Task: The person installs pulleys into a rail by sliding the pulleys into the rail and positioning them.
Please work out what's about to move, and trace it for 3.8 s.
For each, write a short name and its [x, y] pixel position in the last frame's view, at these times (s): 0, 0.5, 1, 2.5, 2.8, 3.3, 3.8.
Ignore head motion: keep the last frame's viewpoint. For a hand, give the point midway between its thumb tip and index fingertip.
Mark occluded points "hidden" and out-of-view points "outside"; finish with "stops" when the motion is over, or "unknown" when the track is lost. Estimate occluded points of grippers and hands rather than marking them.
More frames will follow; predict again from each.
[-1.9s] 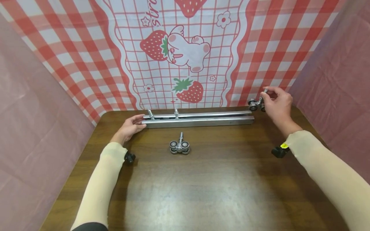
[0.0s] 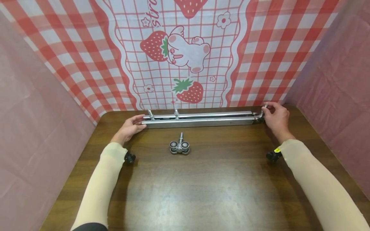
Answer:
metal four-wheel pulley with bolt: [258, 117] [258, 118] [255, 117] [230, 116] [221, 116] [202, 115] [200, 115]
right hand: [266, 105] [264, 106] [260, 106] [235, 106] [224, 107] [206, 108] [203, 108]

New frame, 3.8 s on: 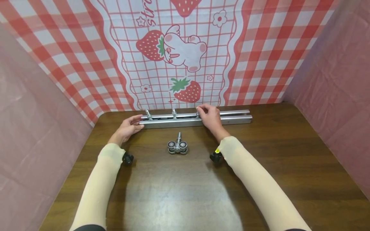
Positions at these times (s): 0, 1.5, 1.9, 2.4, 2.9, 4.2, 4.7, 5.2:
right hand: [201, 108] [204, 109] [200, 117] [193, 124] [188, 128] [180, 136] stops

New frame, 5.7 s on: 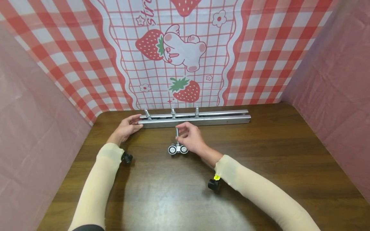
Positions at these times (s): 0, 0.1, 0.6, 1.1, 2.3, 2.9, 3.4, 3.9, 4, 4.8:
metal four-wheel pulley with bolt: [177, 148] [178, 147] [176, 143] [176, 143] [177, 143] [176, 143] [181, 143] [189, 146] [191, 145] [216, 141]
right hand: [180, 133] [180, 133] [182, 136] [182, 134] [180, 134] [180, 134] [185, 135] [194, 139] [196, 139] [222, 134]

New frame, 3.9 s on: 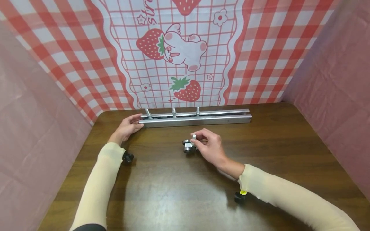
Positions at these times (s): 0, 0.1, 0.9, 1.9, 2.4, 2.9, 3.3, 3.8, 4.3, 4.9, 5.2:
metal four-wheel pulley with bolt: [190, 145] [192, 144] [217, 141] [253, 117] [256, 109] [257, 107] [259, 108] [256, 113] [255, 115] [254, 116] [251, 114]
right hand: [195, 138] [197, 138] [223, 133] [260, 107] [265, 98] [267, 97] [267, 97] [264, 102] [262, 105] [261, 103] [256, 103]

